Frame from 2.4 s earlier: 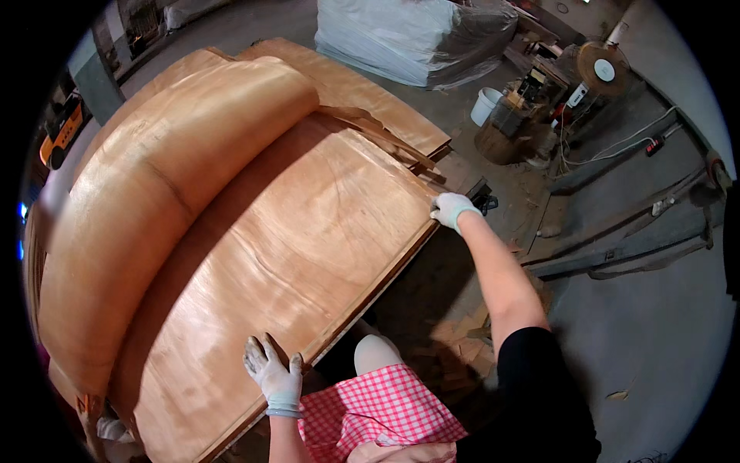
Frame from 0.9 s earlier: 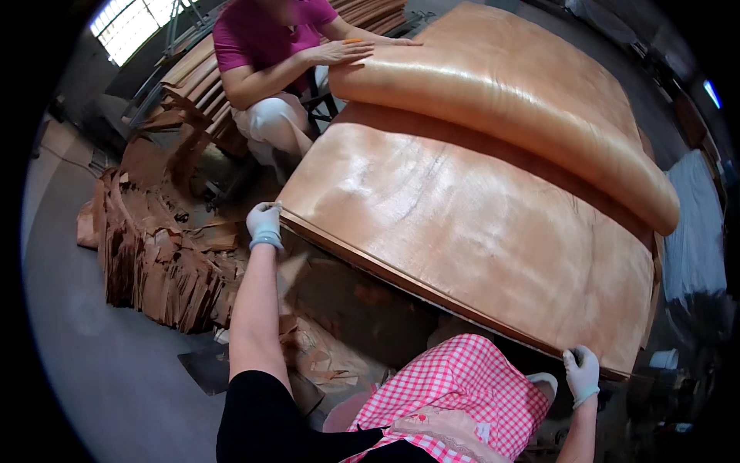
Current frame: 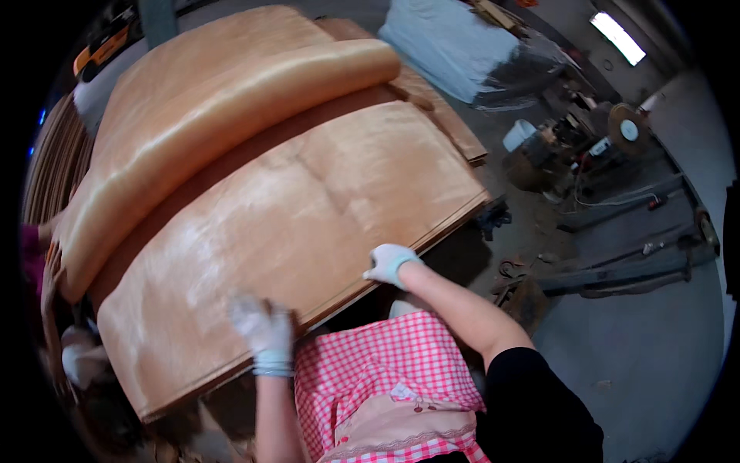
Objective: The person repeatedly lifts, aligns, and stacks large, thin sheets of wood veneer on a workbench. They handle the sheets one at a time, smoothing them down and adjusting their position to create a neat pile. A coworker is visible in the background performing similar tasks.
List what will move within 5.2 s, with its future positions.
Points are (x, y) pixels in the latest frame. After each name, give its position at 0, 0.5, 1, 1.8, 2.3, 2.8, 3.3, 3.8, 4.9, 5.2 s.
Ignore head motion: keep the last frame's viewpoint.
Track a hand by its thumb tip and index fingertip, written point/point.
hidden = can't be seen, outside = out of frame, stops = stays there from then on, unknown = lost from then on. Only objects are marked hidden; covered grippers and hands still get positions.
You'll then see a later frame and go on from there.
thin brown paper tape: (361, 284) (439, 228) (515, 198) (481, 254) (362, 414) (270, 391) (197, 396) (198, 395) (396, 260) (423, 241)
left hand: (267, 310)/(234, 292) (329, 296)/(292, 266) (326, 288)/(291, 260) unknown
right hand: (367, 276)/(378, 267) (467, 210)/(465, 208) (485, 207)/(486, 211) (425, 269)/(427, 272) (339, 392)/(337, 384) (331, 341)/(326, 329) (393, 264)/(400, 261) (368, 282)/(377, 275) (354, 284)/(364, 276) (407, 249)/(406, 246)

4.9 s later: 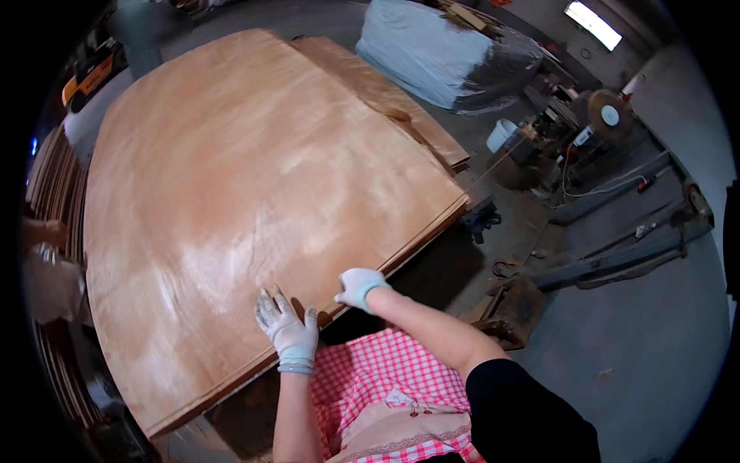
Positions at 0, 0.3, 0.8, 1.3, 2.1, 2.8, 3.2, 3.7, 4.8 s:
thin brown paper tape: (370, 272) (397, 252) (426, 229) (504, 178) hidden hidden hidden hidden hidden
left hand: (305, 313)/(266, 292) (305, 318)/(266, 294) (298, 325)/(263, 299) (298, 322)/(263, 298) (305, 319)/(272, 294) (312, 312)/(275, 292) (260, 324)/(227, 319) (220, 357)/(193, 357) (161, 417)/(144, 429)
right hand: (339, 298)/(349, 290) (388, 260)/(387, 257) (452, 210)/(453, 208) (430, 258)/(427, 246) (461, 206)/(467, 191) (313, 272)/(311, 243) (321, 273)/(317, 247) unknown

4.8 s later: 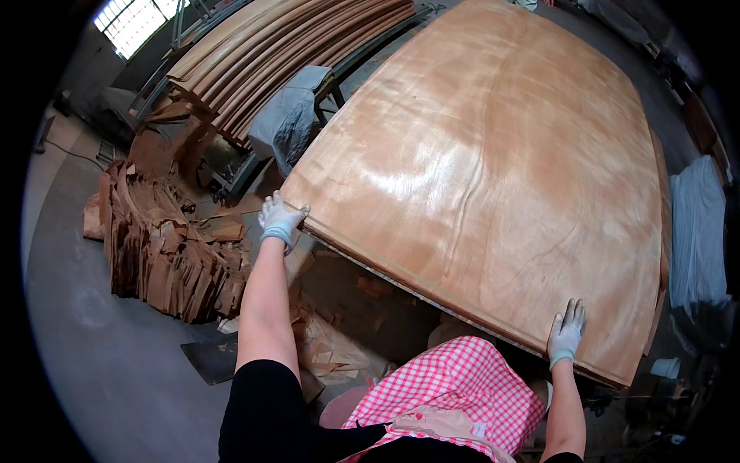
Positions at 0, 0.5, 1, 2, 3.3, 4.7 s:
left hand: (306, 210)/(275, 193) (322, 192)/(305, 179) (422, 230)/(408, 198) (517, 307)/(524, 278) (406, 250)/(385, 231) (304, 235)/(282, 230)

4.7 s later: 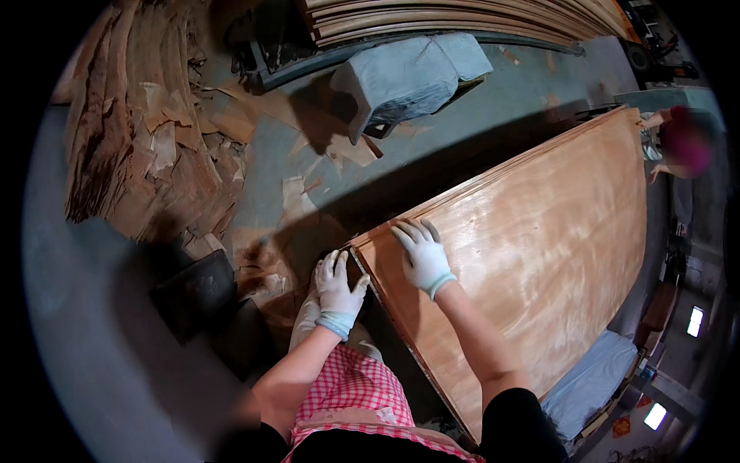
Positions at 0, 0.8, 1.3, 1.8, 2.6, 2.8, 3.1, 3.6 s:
bunch of large wood veneer sheets: (543, 249) (534, 242) (538, 243) (542, 255) (560, 282) (553, 274) (547, 269) (567, 289)
left hand: (366, 277)/(343, 252) (380, 288)/(361, 262) (389, 286)/(368, 257) (402, 306)/(383, 267) (385, 295)/(390, 276) (381, 293)/(389, 274) (387, 308)/(400, 283) (397, 292)/(397, 249)
right hand: (407, 252)/(397, 231) (402, 249)/(390, 229) (407, 252)/(400, 244) (417, 264)/(412, 258) (415, 296)/(409, 281) (424, 291)/(447, 273) (415, 277)/(416, 272) (422, 324)/(422, 318)

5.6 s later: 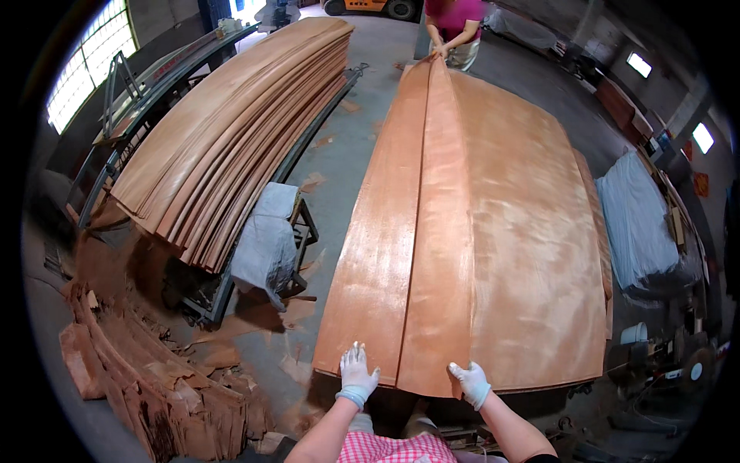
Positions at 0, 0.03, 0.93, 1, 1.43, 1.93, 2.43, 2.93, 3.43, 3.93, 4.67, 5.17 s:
bunch of large wood veneer sheets: (491, 208) (490, 209) (480, 233) (475, 234) (471, 235) (460, 239) (459, 234) (475, 259) (490, 263) (475, 257) (468, 248) (465, 250)
left hand: (375, 367)/(355, 345) (375, 367)/(355, 345) (340, 352)/(335, 352) (339, 354)/(335, 355) (383, 372)/(376, 362) (358, 366)/(344, 357) (343, 368)/(335, 365) (365, 377)/(367, 370) (357, 356)/(358, 352) (364, 365)/(365, 371) (362, 372)/(364, 375) (362, 373)/(366, 379)
right hand: (449, 364)/(449, 363) (449, 364)/(448, 363) (437, 376)/(436, 372) (431, 376)/(431, 372) (422, 370)/(422, 366) (415, 366)/(416, 361) (383, 363)/(388, 358) (387, 373)/(385, 358) (548, 374)/(528, 366) (550, 370)/(544, 374) (539, 376)/(529, 376) (540, 376)/(529, 377)

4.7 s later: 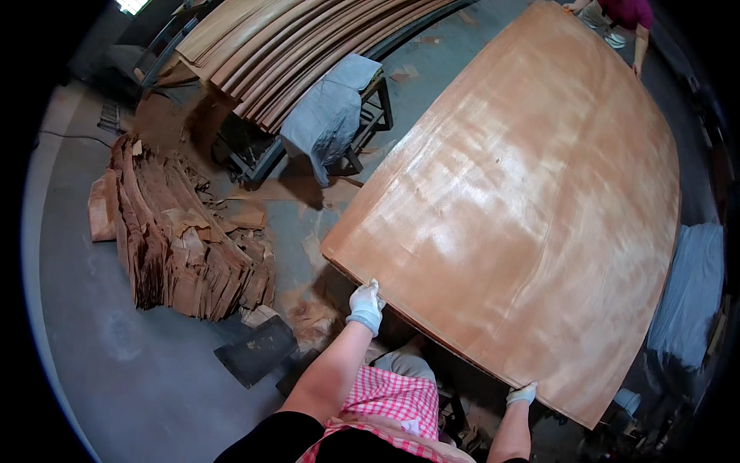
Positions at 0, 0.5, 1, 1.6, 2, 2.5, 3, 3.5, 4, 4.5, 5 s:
bunch of large wood veneer sheets: (543, 203) (539, 203) (540, 201) (534, 199) (539, 204) (527, 198) (532, 197) (525, 195) (499, 179) (480, 169) (462, 166)
left hand: (374, 280)/(375, 284) (373, 281)/(375, 289) (353, 269)/(348, 280) (372, 273)/(361, 260) (397, 288)/(392, 282) (354, 259)/(352, 267) (357, 254)/(352, 269) (362, 259)/(354, 275) (358, 258)/(357, 273) (362, 259)/(359, 267) (368, 278)/(354, 273)
right hand: (538, 381)/(530, 374) (538, 382)/(529, 375) (535, 380)/(527, 372) (539, 381)/(530, 376) (530, 384)/(509, 379) (523, 378)/(513, 368) (510, 370)/(505, 362) (510, 367)/(497, 365) (395, 246)/(394, 248) (374, 220)/(362, 215) (373, 221)/(365, 222)

